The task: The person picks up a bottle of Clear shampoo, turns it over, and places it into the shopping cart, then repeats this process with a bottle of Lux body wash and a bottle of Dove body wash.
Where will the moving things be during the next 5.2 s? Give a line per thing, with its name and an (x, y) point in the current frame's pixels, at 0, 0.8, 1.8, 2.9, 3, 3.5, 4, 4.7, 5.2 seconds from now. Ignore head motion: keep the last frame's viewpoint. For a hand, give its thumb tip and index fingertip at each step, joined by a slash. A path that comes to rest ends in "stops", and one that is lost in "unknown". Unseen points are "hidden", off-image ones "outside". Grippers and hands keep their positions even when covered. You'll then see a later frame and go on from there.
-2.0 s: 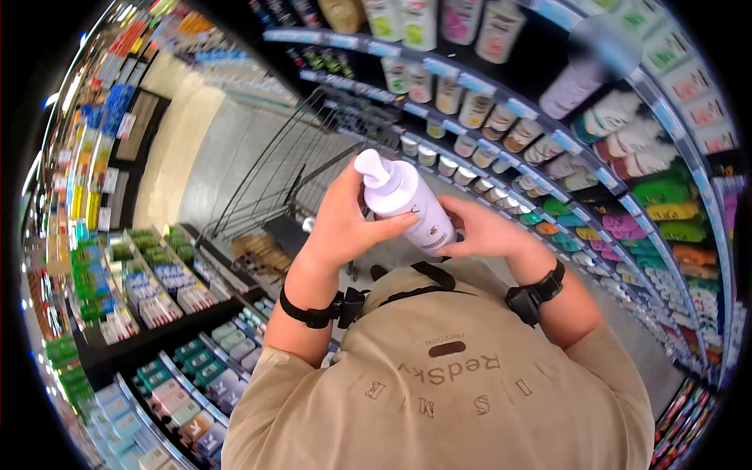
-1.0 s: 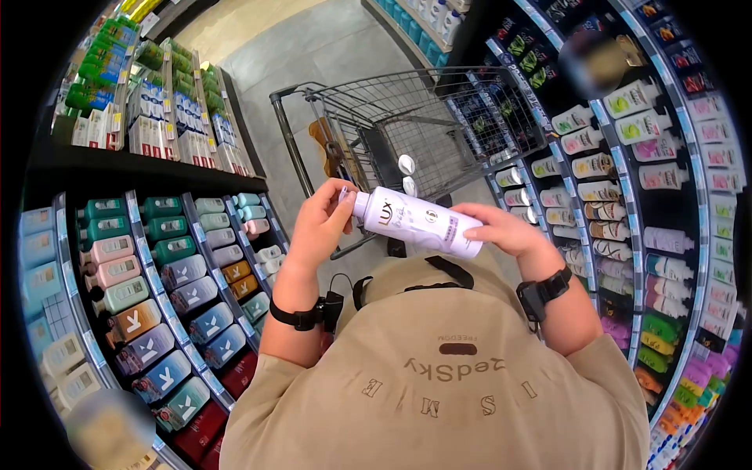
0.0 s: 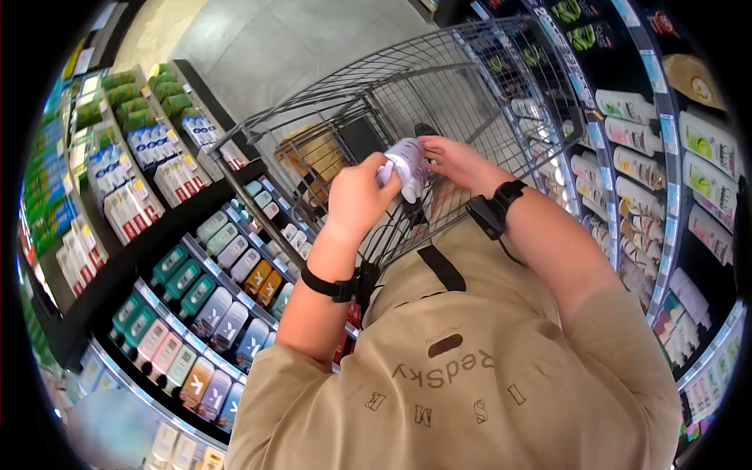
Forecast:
lavender Lux pump bottle: (405, 163) (392, 127) (394, 132) (392, 138) (392, 138) (392, 138) (392, 138) hidden hidden
left hand: (395, 172)/(385, 162) (394, 135)/(383, 122) (391, 146)/(379, 129) (324, 304)/(321, 289) (335, 304)/(333, 290) (395, 303)/(395, 288) (571, 293)/(575, 275) (635, 306)/(642, 294) (662, 295)/(668, 284)
right hand: (427, 134)/(416, 136) (404, 131)/(397, 130) (435, 148)/(430, 145) (509, 230)/(498, 211) (519, 245)/(509, 226) (558, 289)/(552, 270) (608, 330)/(608, 317) (636, 348)/(637, 335) (660, 359)/(671, 341)

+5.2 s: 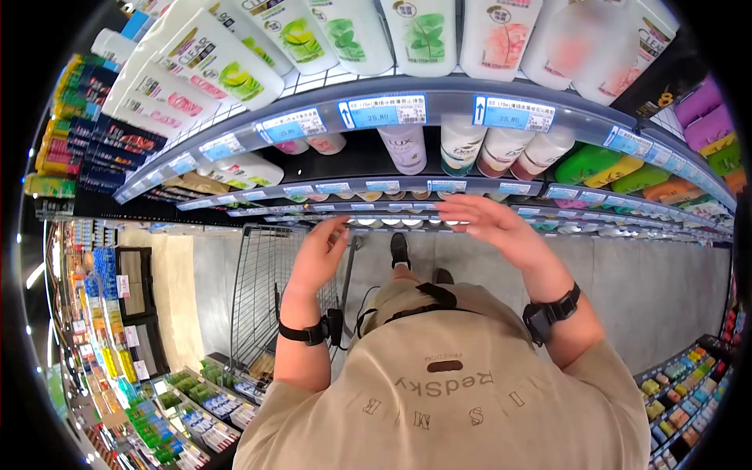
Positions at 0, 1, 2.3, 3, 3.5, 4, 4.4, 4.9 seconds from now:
lavender Lux pump bottle: (404, 147) (404, 147) (404, 147) (412, 155) (400, 174) (379, 258) (354, 308) (307, 380)
left hand: (346, 234)/(346, 217) (368, 178)/(374, 165) (369, 159)/(372, 146) (407, 149)/(405, 132) (415, 190)/(401, 142) (409, 279)/(365, 232) (346, 318)/(321, 291) (261, 390)/(249, 367)
right hand: (468, 225)/(451, 192) (553, 415)/(580, 414) (496, 244)/(511, 227) (416, 182)/(429, 133) (424, 214)/(428, 148) (420, 287)/(401, 243) (403, 339)/(386, 307) (351, 391)/(334, 370)

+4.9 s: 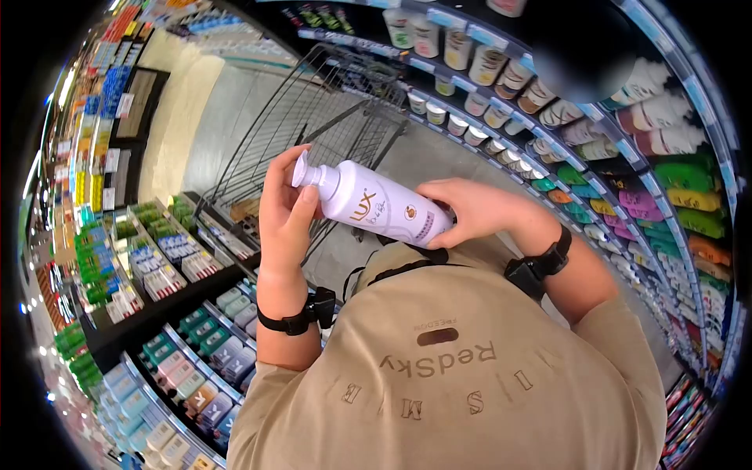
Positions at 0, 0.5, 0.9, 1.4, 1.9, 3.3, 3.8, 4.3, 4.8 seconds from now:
lavender Lux pump bottle: (376, 204) (283, 262) (248, 274) (242, 239) (246, 179) (290, 162) (290, 165) stops
left hand: (315, 180)/(306, 143) (224, 251)/(228, 241) (195, 275)/(202, 256) (210, 252)/(211, 242) (218, 189)/(218, 192) (289, 166)/(281, 169) (287, 172)/(280, 172) (271, 189)/(272, 189) (244, 247)/(242, 242)
right hand: (434, 243)/(415, 207) (329, 277)/(317, 248) (282, 284)/(279, 262) (259, 228)/(261, 222) (258, 153)/(263, 163) (292, 141)/(295, 149) (308, 140)/(313, 147) (296, 158)/(302, 163) (311, 155)/(311, 157)

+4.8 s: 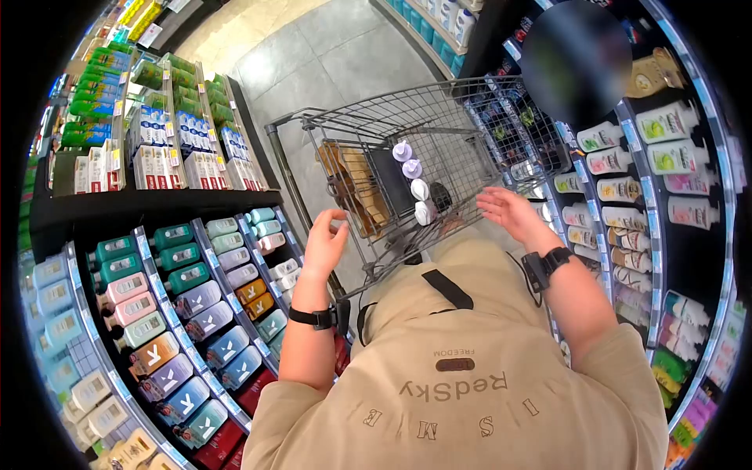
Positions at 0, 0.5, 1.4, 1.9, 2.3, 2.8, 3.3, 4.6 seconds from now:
left hand: (346, 222)/(343, 213) (370, 251)/(369, 244) (518, 279)/(518, 268) (575, 319)/(579, 309) (561, 311)/(563, 298) (489, 290)/(489, 277) (420, 260)/(420, 248) (357, 227)/(356, 223)
right hand: (496, 191)/(485, 187) (541, 262)/(531, 255) (595, 355)/(592, 346) (600, 380)/(598, 372) (605, 365)/(602, 358) (597, 325)/(592, 318) (572, 288)/(565, 279) (468, 180)/(460, 183)

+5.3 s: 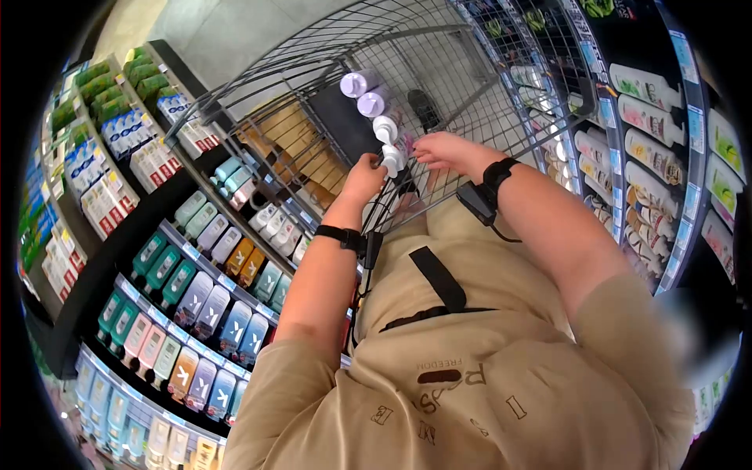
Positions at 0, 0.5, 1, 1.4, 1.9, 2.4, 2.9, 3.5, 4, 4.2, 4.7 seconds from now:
white and pink Clear shampoo bottle: (396, 156) (403, 145) (392, 164) (361, 196) (318, 315) (387, 359) (554, 334) (643, 343) (663, 337) (667, 331) (685, 314)
left hand: (384, 165)/(378, 157) (401, 159)/(385, 152) (393, 178)/(378, 179) (359, 215)/(349, 198) (315, 350)/(312, 343) (367, 372)/(371, 359) (533, 357)/(545, 325) (634, 356)/(638, 333) (657, 348)/(657, 328) (663, 338)/(659, 321) (683, 324)/(681, 302)
right hand: (414, 142)/(412, 145) (405, 163)/(404, 156) (406, 173)/(390, 148) (375, 198)/(359, 185) (330, 302)/(307, 284) (405, 355)/(393, 325) (560, 344)/(559, 313) (650, 352)/(650, 330) (666, 349)/(667, 327) (672, 344)/(672, 322) (690, 323)/(689, 299)

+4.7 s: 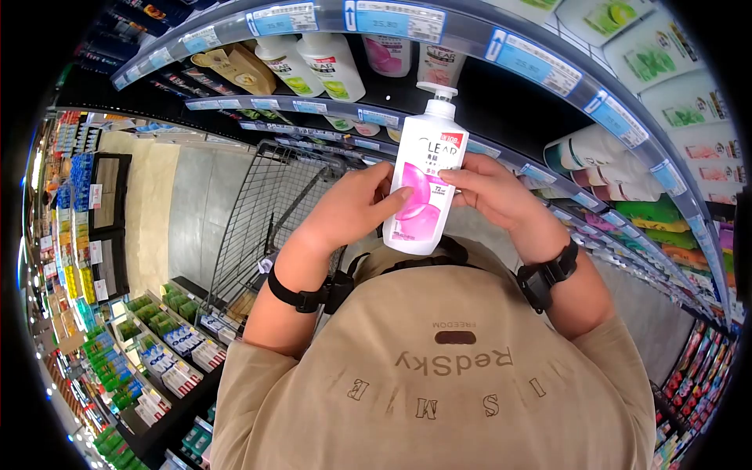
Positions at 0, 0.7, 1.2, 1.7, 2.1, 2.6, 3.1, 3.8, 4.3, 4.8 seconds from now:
white and pink Clear shampoo bottle: (425, 176) (384, 145) (385, 112) (402, 84) (396, 79) (389, 77) (381, 71) stops
left hand: (411, 191)/(396, 185) (367, 170)/(362, 141) (360, 112)/(369, 80) (385, 98)/(380, 70) (376, 113)/(365, 71) (355, 118)/(356, 80) (324, 137)/(328, 105) (319, 255)/(311, 234) (326, 310)/(320, 295) (268, 355)/(261, 346)
right hand: (443, 168)/(426, 160) (380, 167)/(386, 139) (397, 121)/(386, 79) (392, 97)/(415, 76) (388, 90)/(407, 71) (382, 80)/(398, 65) (383, 85)/(398, 69) (453, 174)/(440, 164) (453, 227)/(444, 222) (347, 289)/(345, 283)

